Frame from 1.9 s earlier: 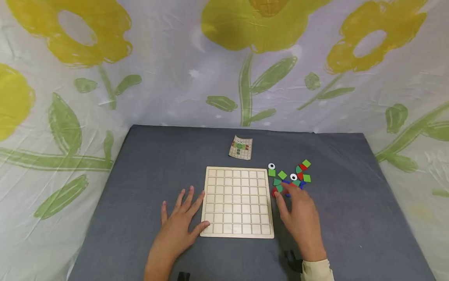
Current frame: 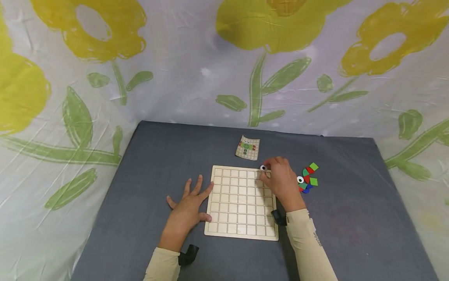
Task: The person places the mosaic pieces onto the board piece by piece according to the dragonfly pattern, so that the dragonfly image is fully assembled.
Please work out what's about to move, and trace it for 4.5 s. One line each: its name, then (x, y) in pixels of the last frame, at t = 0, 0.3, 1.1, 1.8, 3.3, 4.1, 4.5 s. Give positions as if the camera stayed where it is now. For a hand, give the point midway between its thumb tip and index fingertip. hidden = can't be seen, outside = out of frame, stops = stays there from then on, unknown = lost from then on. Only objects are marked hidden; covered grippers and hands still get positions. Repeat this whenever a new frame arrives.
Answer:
white round eye piece: (263, 168) (243, 177) (234, 181) stops
white round eye piece: (300, 180) (300, 180) (300, 180) (300, 180) (300, 181) (282, 177) (268, 176)
right hand: (258, 169) (239, 177) (229, 181) (228, 181) (293, 179) (275, 174) (264, 174)

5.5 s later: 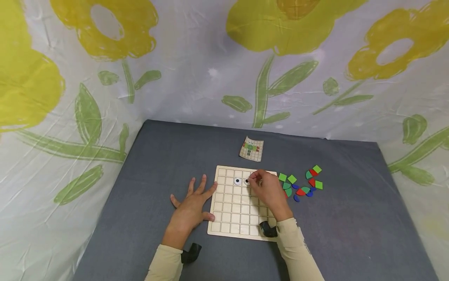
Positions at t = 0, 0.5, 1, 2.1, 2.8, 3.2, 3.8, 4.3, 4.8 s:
dark green quarter-circle piece: (309, 175) (309, 175) (309, 175) (309, 175) (309, 175) (307, 175) (306, 176) (287, 173) (252, 179)
right hand: (244, 179) (242, 179) (242, 180) (286, 174) (300, 173) (301, 175) (300, 175) (277, 172) (248, 178)

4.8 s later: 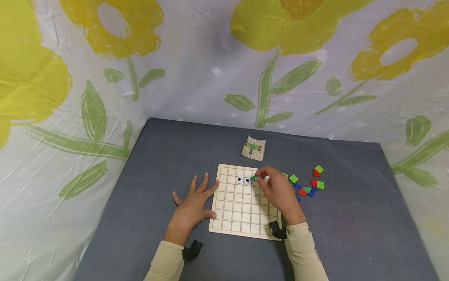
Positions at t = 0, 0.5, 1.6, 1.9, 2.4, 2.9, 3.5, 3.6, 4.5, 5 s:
dark green quarter-circle piece: (254, 178) (240, 186) stops
dark green quarter-circle piece: (288, 185) (288, 185) (288, 185) (288, 185) (288, 185) (288, 185) (288, 185) (288, 185) (287, 186) (255, 188)
right hand: (250, 177) (237, 185) (234, 188) (232, 189) (233, 189) (244, 186) (280, 182) (281, 183) (277, 183) (249, 186)

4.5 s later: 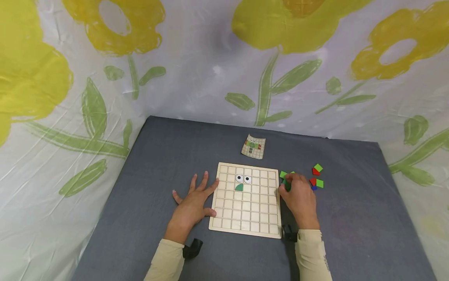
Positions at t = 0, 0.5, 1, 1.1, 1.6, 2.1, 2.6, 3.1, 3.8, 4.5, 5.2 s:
dark green quarter-circle piece: (286, 184) (255, 186) (248, 189) stops
dark green quarter-circle piece: (291, 191) (291, 191) (291, 191) (291, 191) (291, 191) (291, 191) (291, 191) (292, 192) (292, 194) (290, 193) (260, 190)
right hand: (277, 181) (248, 185) (241, 187) (240, 187) (239, 188) (239, 189) (253, 186) (280, 186) (285, 193) (283, 192) (255, 191)

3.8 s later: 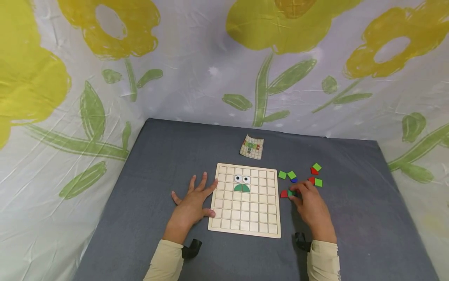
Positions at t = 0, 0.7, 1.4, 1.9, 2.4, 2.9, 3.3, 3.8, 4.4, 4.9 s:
dark green quarter-circle piece: (290, 194) (289, 192) (258, 189) (245, 191) (238, 193) stops
right hand: (283, 193) (282, 192) (253, 190) (241, 193) (233, 194) (233, 195) (231, 195) (235, 192) (283, 183) (298, 185)

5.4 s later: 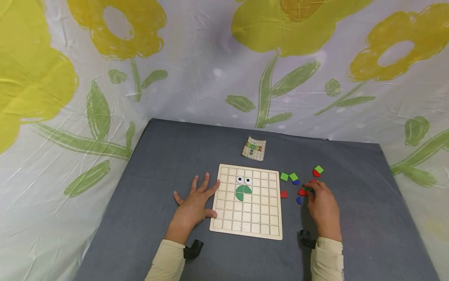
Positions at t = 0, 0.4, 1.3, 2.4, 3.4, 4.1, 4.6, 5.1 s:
dark green quarter-circle piece: (308, 189) (309, 190) (284, 191) (249, 198) stops
right hand: (299, 188) (300, 189) (278, 188) (246, 194) stops

